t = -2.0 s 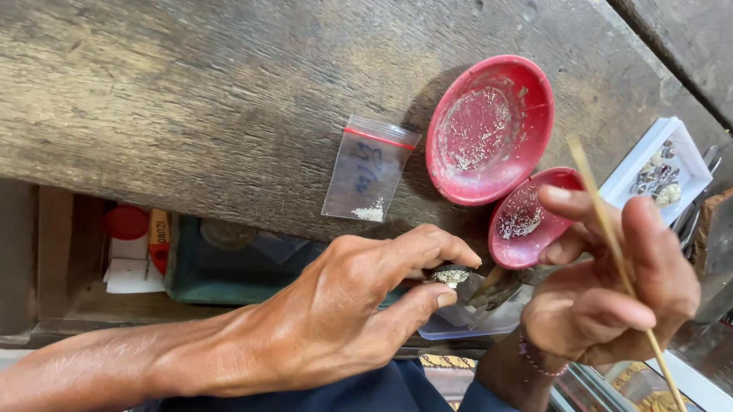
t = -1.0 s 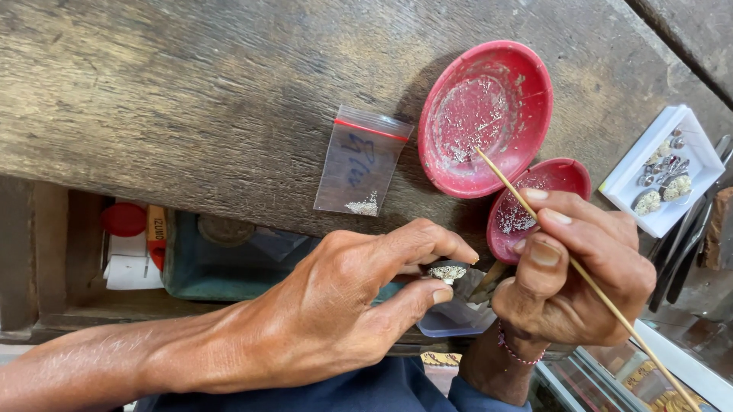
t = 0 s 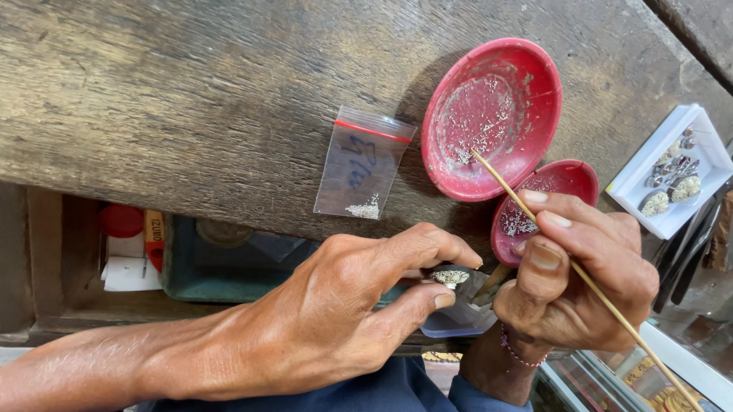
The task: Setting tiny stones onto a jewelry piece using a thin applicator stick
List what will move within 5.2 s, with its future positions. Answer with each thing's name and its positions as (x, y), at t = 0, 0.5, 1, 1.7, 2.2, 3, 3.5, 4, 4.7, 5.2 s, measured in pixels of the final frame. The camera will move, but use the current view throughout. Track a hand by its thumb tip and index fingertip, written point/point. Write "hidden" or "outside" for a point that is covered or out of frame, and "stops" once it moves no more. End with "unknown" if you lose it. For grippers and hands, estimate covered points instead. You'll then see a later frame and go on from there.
thin wooden applicator stick: (589, 282) (585, 283) (588, 279) (595, 274) (599, 274) (600, 273) (600, 273) (624, 304) (590, 350) (587, 352)
left hand: (445, 297)/(472, 264) (445, 297)/(473, 264) (444, 296)/(472, 263) (445, 295)/(474, 264) (447, 297)/(477, 265) (451, 296)/(477, 264) (449, 296)/(479, 265) (456, 287)/(481, 248) (460, 291)/(480, 259) (462, 296)/(482, 260)
right hand: (552, 228)/(547, 220) (547, 232)/(548, 223) (556, 228)/(552, 221) (566, 229)/(565, 219) (571, 225)/(563, 216) (571, 225)/(564, 214) (569, 225)/(565, 215) (604, 275)/(615, 262) (578, 333)/(576, 321) (568, 329)/(572, 318)

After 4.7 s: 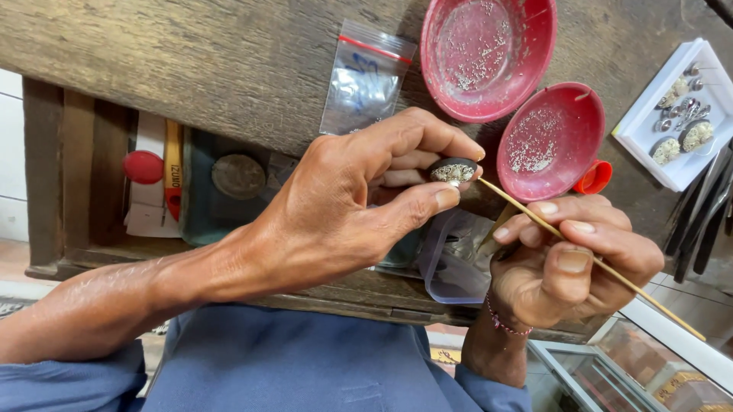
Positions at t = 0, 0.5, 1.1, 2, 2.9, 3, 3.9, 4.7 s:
thin wooden applicator stick: (591, 257) (587, 258) (587, 254) (583, 255) (584, 252) (584, 251) (583, 251) (661, 241)
ornate silver jewelry piece on a dark oval base: (454, 172) (453, 174) (452, 173) (454, 175) (453, 175) (453, 174) (453, 175) (465, 188)
left hand: (456, 191)/(476, 159) (458, 195)/(477, 158) (455, 192)/(478, 158) (453, 192)/(479, 161) (452, 196)/(481, 162) (450, 195)/(479, 161) (451, 196)/(480, 161) (461, 206)/(482, 177)
right hand: (578, 239)/(577, 234) (568, 235)/(572, 228) (568, 233)/(572, 226) (563, 237)/(572, 230) (565, 235)/(575, 228) (566, 235)/(574, 228) (563, 232)/(574, 229) (677, 228)/(652, 226)

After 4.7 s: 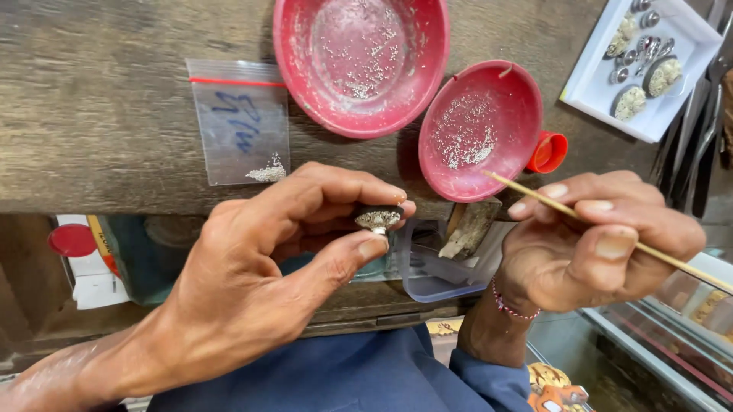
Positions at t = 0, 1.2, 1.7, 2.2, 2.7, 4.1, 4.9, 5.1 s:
thin wooden applicator stick: (613, 232) (590, 210) (591, 211) (592, 216) (587, 208) (537, 252) (537, 245) (536, 243)
right hand: (625, 218)/(604, 212) (585, 193)/(575, 184) (587, 195)/(574, 185) (590, 207)/(582, 190) (583, 198)/(571, 183) (530, 246)/(527, 230) (523, 235)/(519, 222) (532, 237)/(521, 224)

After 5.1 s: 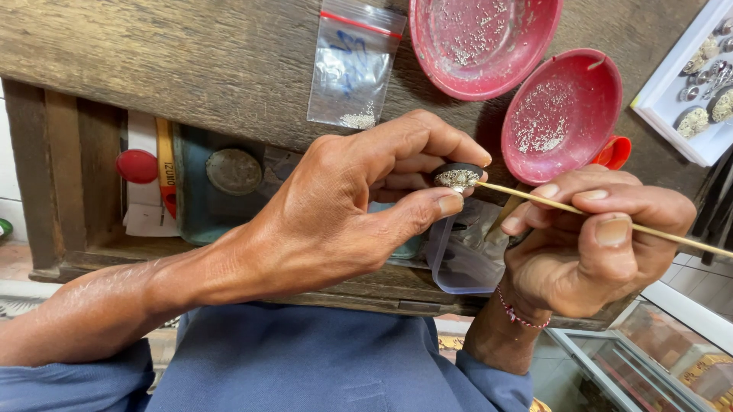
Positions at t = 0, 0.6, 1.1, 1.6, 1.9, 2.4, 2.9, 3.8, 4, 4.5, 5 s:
thin wooden applicator stick: (609, 221) (608, 215) (608, 223) (605, 218) (602, 216) (606, 217) (604, 216) (597, 209) (603, 211) (603, 215) (601, 209)
right hand: (610, 212)/(593, 204) (611, 202)/(592, 198) (619, 215)/(594, 203) (626, 209)/(590, 201) (620, 207)/(588, 200) (628, 205)/(595, 199) (628, 208)/(595, 197) (627, 200)/(586, 196) (630, 204)/(591, 196) (624, 206)/(592, 200) (621, 198)/(591, 194)

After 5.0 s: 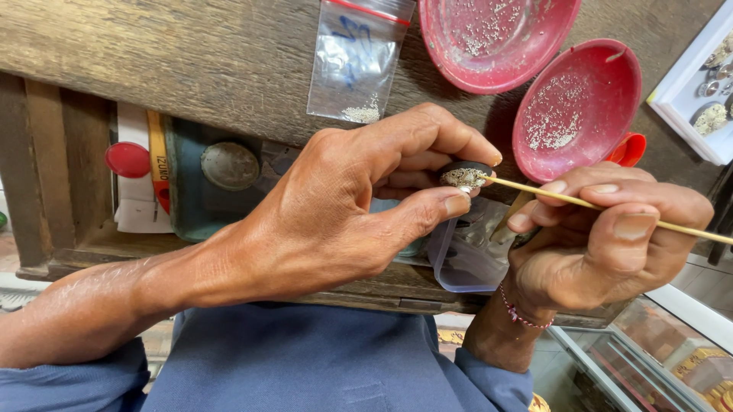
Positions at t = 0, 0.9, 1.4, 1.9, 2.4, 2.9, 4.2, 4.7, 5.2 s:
thin wooden applicator stick: (617, 212) (616, 217) (618, 218) (622, 218) (634, 211) (635, 210) outside stops
ornate silver jewelry piece on a dark oval base: (466, 176) (465, 177) (466, 176) (465, 175) (471, 185) (470, 187) (468, 182) (469, 180) (486, 179)
left hand: (463, 201)/(496, 162) (463, 201)/(496, 162) (464, 201)/(496, 162) (466, 202)/(496, 162) (468, 210)/(500, 174) (469, 212)/(500, 177) (461, 214)/(483, 164) (463, 211)/(481, 163) (480, 207)/(496, 163)
right hand: (641, 201)/(605, 194) (644, 212)/(608, 200) (643, 209)/(605, 200) (665, 216)/(620, 201) (665, 205)/(616, 199) (676, 207)/(622, 199) outside/(705, 207) outside/(702, 203) outside/(720, 211)

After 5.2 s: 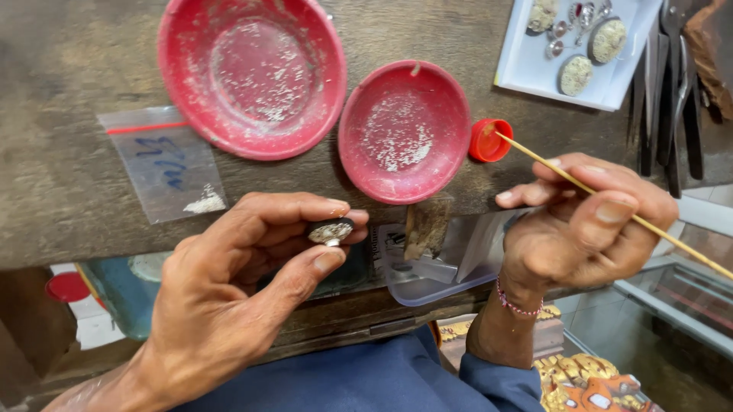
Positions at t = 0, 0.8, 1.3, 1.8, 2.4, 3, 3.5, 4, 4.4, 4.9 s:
thin wooden applicator stick: (619, 207) (471, 293) (453, 324) (445, 317) (446, 316) (460, 289) (461, 288) (458, 287) (454, 285) (447, 276)
ornate silver jewelry piece on a dark oval base: (331, 231) (297, 233) (298, 234) (296, 235) (297, 234) (294, 236) stops
left hand: (333, 259)/(337, 212) (307, 257)/(309, 210) (308, 257)/(307, 215) (305, 256)/(307, 214) (309, 257)/(310, 213) (303, 259)/(313, 217) (305, 256)/(311, 216) (305, 258)/(311, 218) (302, 260)/(311, 220) (304, 266)/(314, 221)
right hand: (632, 199)/(597, 174) (432, 271)/(444, 241) (405, 294)/(424, 266) (399, 287)/(416, 261) (401, 285)/(413, 262) (420, 264)/(430, 243) (416, 261)/(425, 240) stops

